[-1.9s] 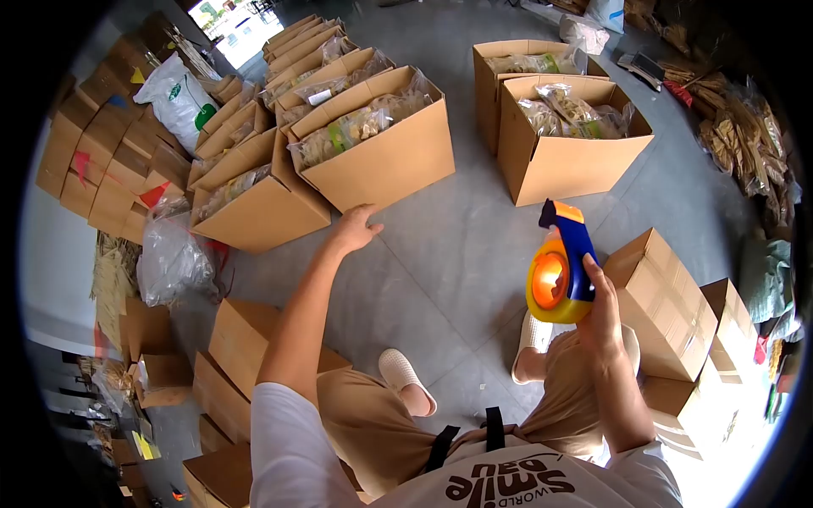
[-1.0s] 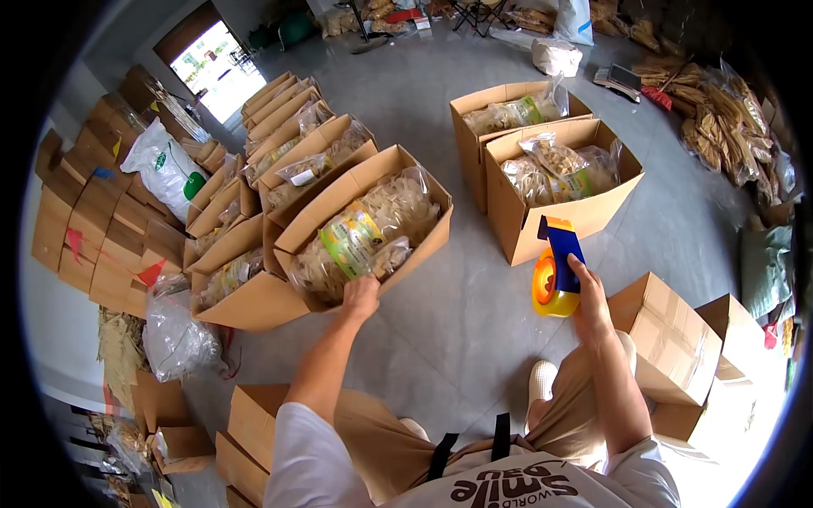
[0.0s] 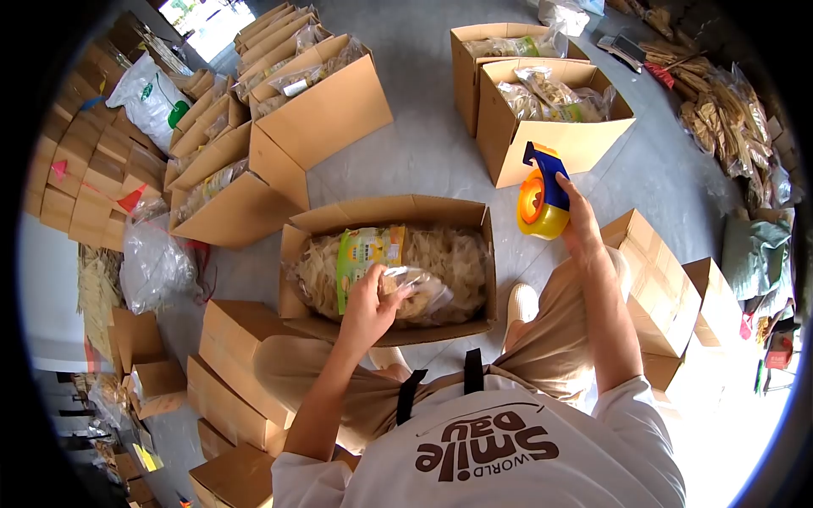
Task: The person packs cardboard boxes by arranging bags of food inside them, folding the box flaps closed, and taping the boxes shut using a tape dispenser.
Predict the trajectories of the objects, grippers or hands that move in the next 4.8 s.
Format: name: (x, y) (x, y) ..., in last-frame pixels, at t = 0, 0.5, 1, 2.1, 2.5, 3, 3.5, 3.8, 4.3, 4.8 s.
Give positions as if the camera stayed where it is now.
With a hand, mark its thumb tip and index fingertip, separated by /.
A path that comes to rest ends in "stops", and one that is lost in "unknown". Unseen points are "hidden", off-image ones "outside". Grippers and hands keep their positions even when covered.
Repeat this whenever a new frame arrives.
blue and orange tape dispenser: (544, 192) (555, 195) (550, 194) (547, 190) (549, 189) (544, 189) (546, 189) (543, 191) (529, 190) (513, 173)
small clear food bag: (414, 292) (452, 301) (464, 298) (456, 283) (461, 293) (465, 291) (463, 297) (461, 301) (440, 305) (440, 305)
left hand: (401, 294)/(391, 279) (474, 275)/(476, 245) (464, 287)/(466, 271) (440, 293)/(445, 277) (466, 309)/(453, 252) (439, 292)/(457, 252) (460, 314)/(481, 283) (472, 323)/(485, 297) (336, 256)/(327, 242) (343, 257)/(336, 240)
right hand: (556, 174)/(543, 180) (569, 178)/(555, 183) (567, 179)/(550, 191) (564, 172)/(545, 186) (562, 171)/(545, 183) (560, 171)/(543, 185) (561, 170)/(543, 184) (559, 172)/(542, 184) (544, 172)/(528, 182) (512, 167)/(504, 176)

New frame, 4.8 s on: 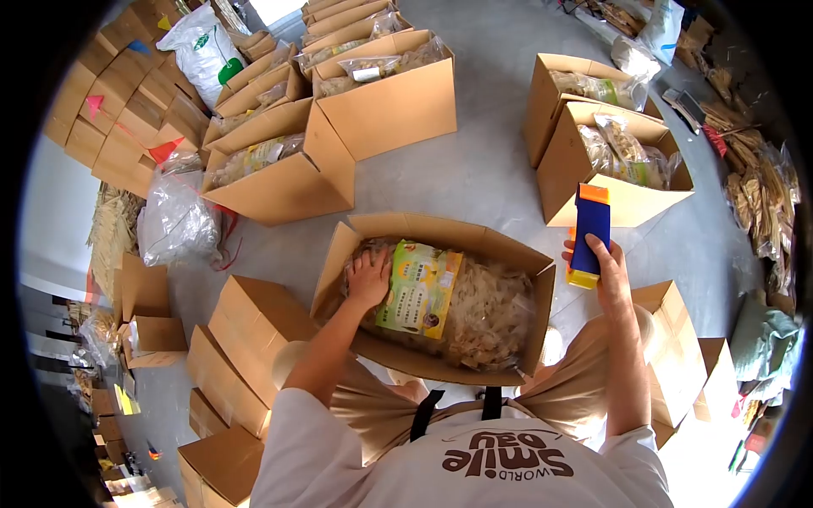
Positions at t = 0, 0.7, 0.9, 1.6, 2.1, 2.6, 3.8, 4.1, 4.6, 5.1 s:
blue and orange tape dispenser: (589, 236) (576, 312) (617, 317) (576, 311) (556, 315) (483, 311) (468, 319) (465, 304) (454, 296) (433, 301)
brown cardboard box: (434, 298) (440, 303) (437, 314) (433, 300) (444, 301) (437, 305) (435, 290) (438, 285) stops
large food bag with green label: (434, 296) (437, 306) (428, 312) (423, 300) (438, 301) (422, 276) stops
small clear food bag: (484, 343) (488, 358) (496, 380) (473, 356) (464, 350) (465, 297) stops
left hand: (387, 268)/(383, 248) (333, 271)/(318, 277) (300, 274)/(282, 284) (327, 262)/(317, 266) (402, 266)/(372, 250) (401, 267)/(370, 247) (406, 316)/(397, 275) (452, 329)/(418, 276) (454, 328)/(421, 275) (456, 326)/(425, 278)
right hand: (592, 231)/(579, 235) (553, 326)/(572, 312) (583, 343)/(604, 321) (548, 332)/(566, 319) (534, 327)/(551, 321) (486, 310)/(490, 314) (472, 327)/(479, 326) (477, 303)/(476, 315) (471, 286)/(471, 292) (447, 286)/(450, 297)

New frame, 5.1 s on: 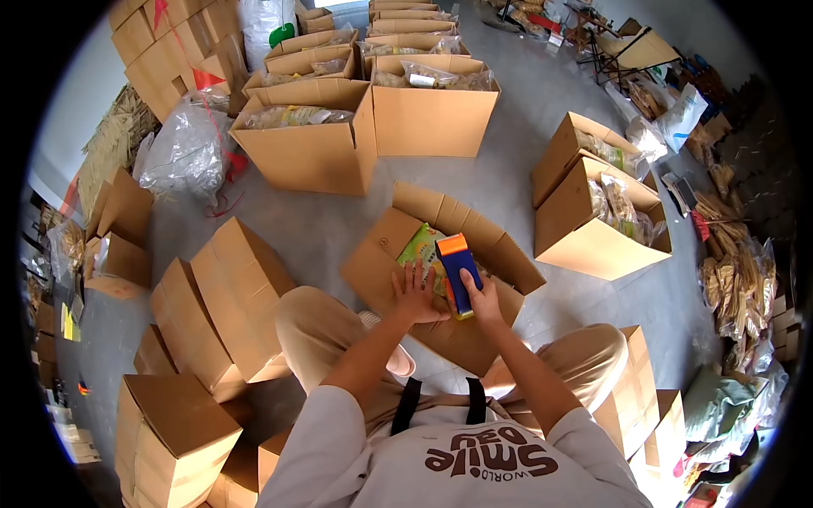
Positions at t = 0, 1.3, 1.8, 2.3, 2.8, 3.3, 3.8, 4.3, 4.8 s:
blue and orange tape dispenser: (457, 274) (536, 271) (543, 315) stops
brown cardboard box: (440, 277) (445, 276) (436, 285) (427, 294) (433, 295) (427, 287) (432, 288) (429, 287) (425, 289)
left hand: (449, 319)/(430, 270) (442, 313)/(450, 277) unknown
right hand: (463, 270)/(458, 284) (530, 273)/(537, 276) (508, 238)/(515, 240) (462, 282)/(462, 268) (453, 254)/(455, 236) (435, 276)/(437, 249) (448, 259)/(450, 232) (422, 249)/(422, 223) (383, 232)/(386, 205)

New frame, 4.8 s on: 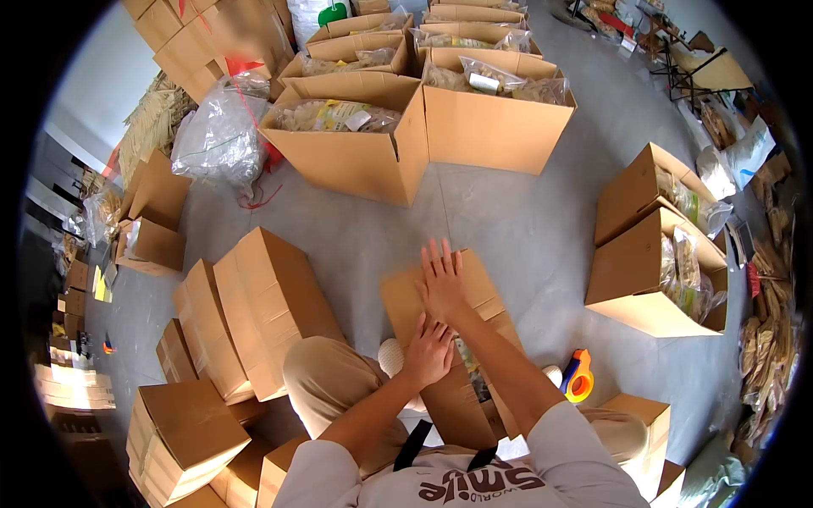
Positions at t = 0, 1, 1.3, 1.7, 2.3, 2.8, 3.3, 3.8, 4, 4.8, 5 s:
left hand: (448, 339)/(451, 317) (447, 341)/(450, 313) (454, 339)/(454, 310) (457, 329)/(454, 301) (445, 288)/(429, 276) (437, 288)/(429, 260) (432, 286)/(422, 262) (431, 285)/(423, 265) (434, 282)/(425, 263) stops
right hand: (418, 273)/(426, 241) (483, 333)/(508, 318) (473, 335)/(505, 317) (459, 344)/(492, 323) (464, 343)/(493, 317) (475, 335)/(499, 310) (505, 293)/(494, 300) (457, 326)/(492, 302) (442, 334)/(481, 301) (443, 333)/(482, 301) (451, 336)/(484, 302)

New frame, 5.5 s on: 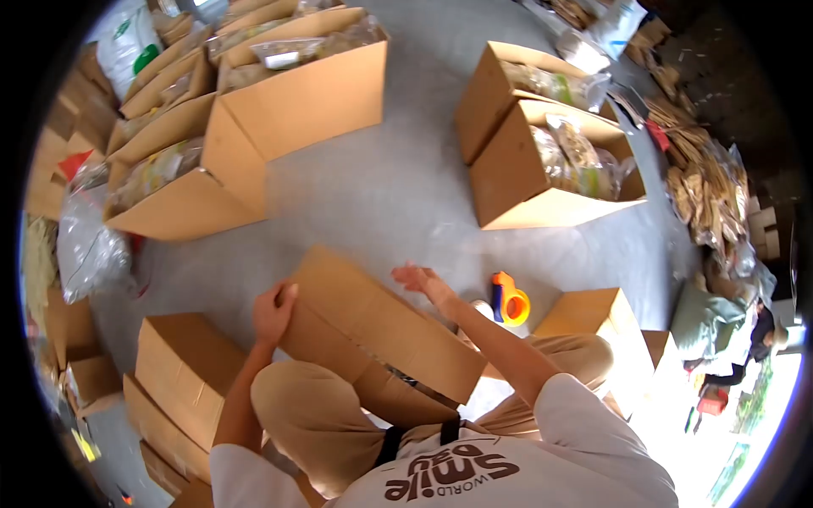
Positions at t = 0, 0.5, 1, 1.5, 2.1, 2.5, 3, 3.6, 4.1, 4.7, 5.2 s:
blue and orange tape dispenser: (509, 300) (510, 298) (313, 298) (339, 322) (313, 313) (324, 323) (313, 320) (310, 322) (408, 395) (459, 405) (373, 305)
brown cardboard box: (377, 340) (370, 339) (372, 351) (361, 337) (361, 337) (361, 337) (361, 337) (361, 337) (380, 348) (375, 338) (292, 265)
left hand: (295, 288)/(288, 279) (295, 287)/(287, 280) (293, 291)/(288, 284) (260, 280)/(276, 284) (285, 279)/(287, 284) (264, 252)/(260, 256) (311, 284)/(311, 291) (281, 219)/(315, 221) (353, 302)/(349, 265) (316, 314)/(339, 255) (341, 272)/(341, 230)
right hand: (409, 268)/(397, 266) (494, 306)/(508, 302) (324, 301)/(329, 289) (350, 328)/(354, 319) (320, 322)/(330, 307) (327, 335)/(340, 316) (314, 333)/(330, 321) (314, 331)/(332, 321) (414, 406)/(429, 387) (463, 413)/(476, 404) (377, 306)/(394, 296)

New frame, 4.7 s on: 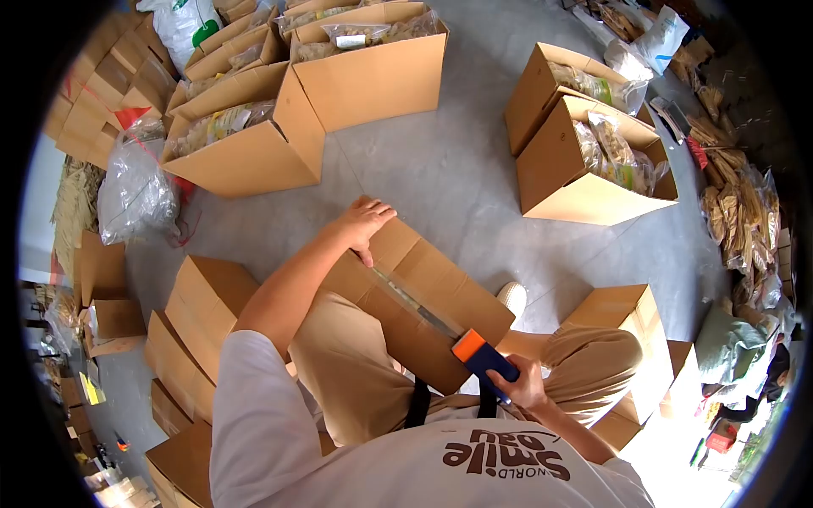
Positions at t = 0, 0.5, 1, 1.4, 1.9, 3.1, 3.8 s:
blue and orange tape dispenser: (486, 364) (419, 252) (442, 275) (443, 269) (447, 263) (462, 289) (475, 262)
brown cardboard box: (413, 298) (343, 220) (342, 231) (341, 232) (344, 231) (353, 227) (361, 238)
left hand: (363, 262)/(391, 211) (391, 227)/(395, 192) (395, 224)/(393, 199) (398, 216)/(392, 195) (394, 211)/(391, 191) (397, 209)/(394, 187) (312, 230)/(267, 223)
right hand: (490, 372)/(503, 366) (424, 251)/(440, 249) (448, 280)/(463, 273) (452, 274)/(466, 271) (453, 268)/(469, 268) (437, 284)/(453, 286) (485, 247)/(486, 269)

